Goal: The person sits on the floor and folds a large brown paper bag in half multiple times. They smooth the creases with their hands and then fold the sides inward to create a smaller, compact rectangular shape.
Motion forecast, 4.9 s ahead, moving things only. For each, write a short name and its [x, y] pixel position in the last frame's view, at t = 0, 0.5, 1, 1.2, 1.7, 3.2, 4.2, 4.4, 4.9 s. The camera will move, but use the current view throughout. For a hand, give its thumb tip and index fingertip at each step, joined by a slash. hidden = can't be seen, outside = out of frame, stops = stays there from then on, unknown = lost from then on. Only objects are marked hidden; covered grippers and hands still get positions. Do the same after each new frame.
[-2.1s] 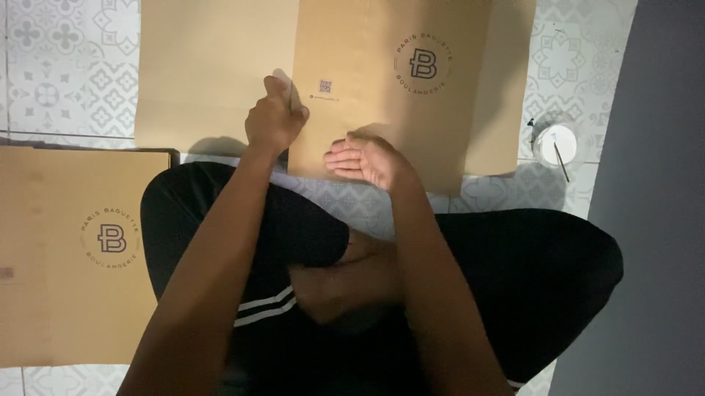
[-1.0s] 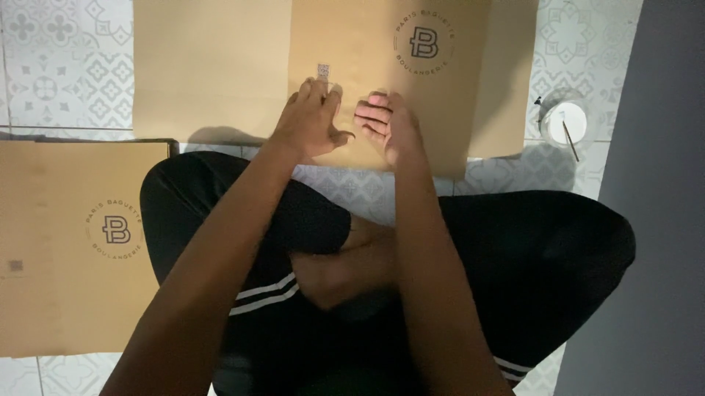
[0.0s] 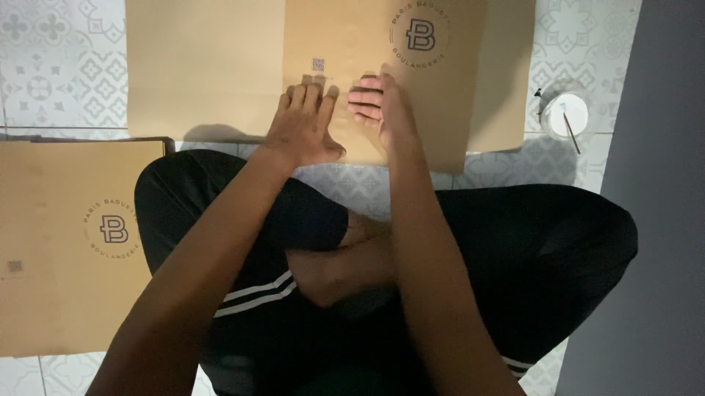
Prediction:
folded brown paper bag with logo: [383, 48] [383, 48] [373, 48] [369, 39] [364, 34] [361, 47] [272, 177] [105, 243] [53, 321]
left hand: [343, 153]/[334, 92] [327, 165]/[336, 89] [292, 95]/[272, 78] [284, 100]/[275, 81] [280, 90]/[268, 85] [275, 73]/[274, 42] [121, 245]/[71, 185] outside outside
right hand: [384, 74]/[358, 83] [374, 75]/[362, 78] [375, 98]/[370, 102] [369, 89]/[365, 95] [369, 101]/[372, 93] [444, 81]/[448, 85] [410, 212]/[397, 161] [269, 307]/[254, 255] [135, 352]/[141, 313]

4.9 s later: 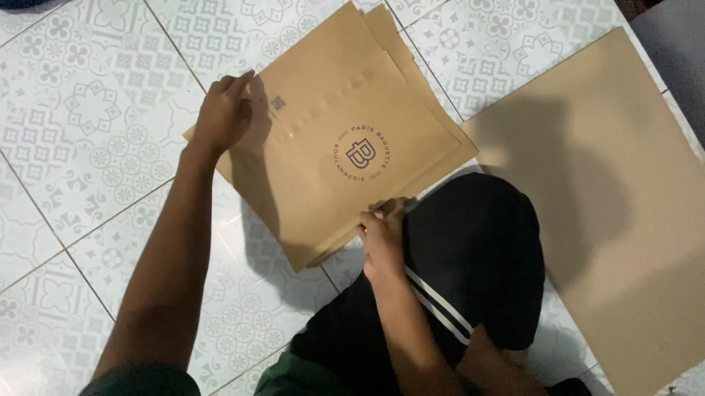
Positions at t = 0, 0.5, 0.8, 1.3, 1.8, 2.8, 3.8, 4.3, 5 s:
folded brown paper bag with logo: [328, 136] [340, 137] [343, 138] stops
left hand: [240, 102]/[251, 71] [258, 96]/[266, 72] [264, 91]/[270, 67] [267, 91]/[274, 76] [285, 97]/[277, 69] [352, 133]/[336, 95] [346, 131]/[350, 102] [308, 151]/[277, 116] [308, 154]/[277, 123]
right hand: [363, 219]/[388, 200] [356, 217]/[378, 197] [355, 223]/[377, 205] [352, 219]/[384, 202] [363, 216]/[394, 186] [414, 105]/[407, 99] [453, 133]/[438, 134] [368, 113]/[366, 109] [317, 85]/[309, 82]

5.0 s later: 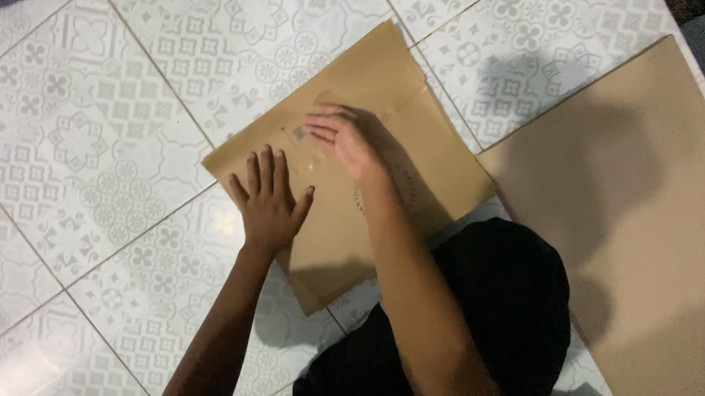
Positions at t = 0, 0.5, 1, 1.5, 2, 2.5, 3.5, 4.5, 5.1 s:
large brown paper sheet: [622, 220] [622, 220] [622, 220] [622, 220] [622, 220] [622, 220] outside outside outside
left hand: [313, 189]/[279, 154] [312, 171]/[276, 132] [327, 165]/[288, 124] [299, 149]/[284, 123] [604, 247]/[614, 217] [594, 277]/[623, 251] [599, 277]/[640, 250] [638, 314]/[668, 304] [635, 297]/[667, 279]
right hand: [322, 113]/[314, 106] [377, 76]/[369, 61] [416, 126]/[409, 126] [458, 160]/[447, 168] [689, 348]/[683, 336] [664, 337]/[682, 351] outside outside outside

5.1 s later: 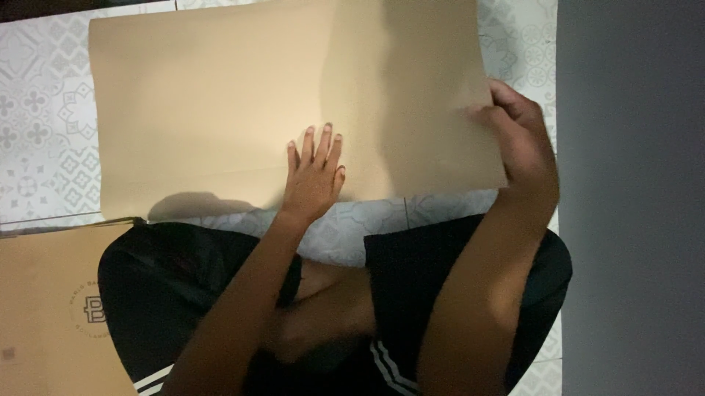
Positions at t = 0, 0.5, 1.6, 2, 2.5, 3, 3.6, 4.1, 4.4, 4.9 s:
large brown paper sheet: [295, 105] [291, 107] [323, 100] [310, 100] [294, 95] [298, 92] [307, 93] [307, 89] [311, 86] [315, 86]
left hand: [343, 169]/[339, 136] [365, 171]/[377, 137] [332, 160]/[326, 126] [322, 162]/[330, 135] [327, 158]/[329, 128] [351, 170]/[359, 143] [348, 161]/[346, 132] [363, 158]/[374, 125] [363, 157]/[374, 118] [367, 151]/[371, 110]
right hand: [470, 111]/[459, 87] [450, 118]/[439, 85] [494, 100]/[487, 82] [497, 99]/[486, 70] [527, 85]/[484, 59] [515, 87]/[466, 63] [511, 150]/[468, 129] [529, 163]/[485, 142] [526, 169]/[484, 146] [518, 172]/[481, 147]

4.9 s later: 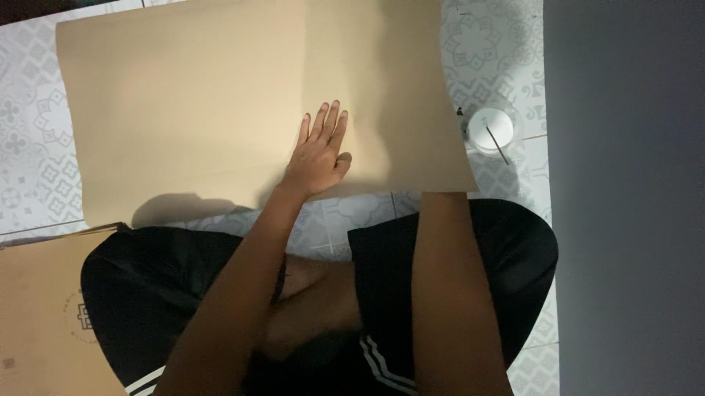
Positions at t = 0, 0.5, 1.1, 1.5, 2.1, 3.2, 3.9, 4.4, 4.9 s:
large brown paper sheet: [273, 101] [281, 99] [274, 97] [272, 105] [255, 102] [246, 114] stops
left hand: [346, 157]/[347, 115] [344, 159]/[345, 112] [346, 161]/[347, 115] [296, 116]/[306, 104] [248, 126]/[253, 121] [244, 168]/[201, 139] [262, 196]/[203, 148] [262, 198]/[206, 146] [259, 191]/[204, 144]
right hand: [502, 174]/[463, 148] [485, 176]/[455, 148] [380, 90]/[368, 66] [325, 103]/[329, 74] [304, 123]/[308, 94] [313, 130]/[323, 96] [314, 125]/[320, 94] [325, 130]/[323, 98] [325, 130]/[321, 98]

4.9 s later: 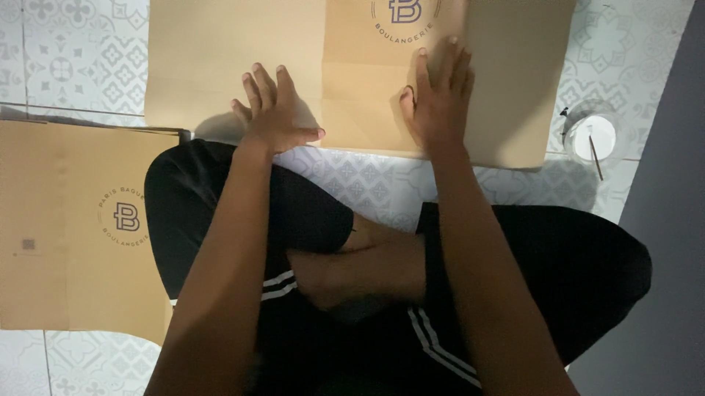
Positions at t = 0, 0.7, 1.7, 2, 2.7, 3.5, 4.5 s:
large brown paper sheet: [333, 46] [344, 46] [349, 46] [348, 43] [369, 46] [399, 64] [393, 67]
left hand: [326, 135]/[280, 67] [382, 130]/[388, 84] [382, 129]/[384, 86] [383, 117]/[374, 64] [359, 57]/[358, 41] [448, 137]/[455, 99] [456, 134]/[466, 87]
right hand: [409, 89]/[423, 52] [467, 102]/[463, 100] [463, 131]/[455, 133] [461, 126]/[457, 116] [459, 120]/[465, 113] [637, 150]/[616, 111] [620, 168]/[620, 120]

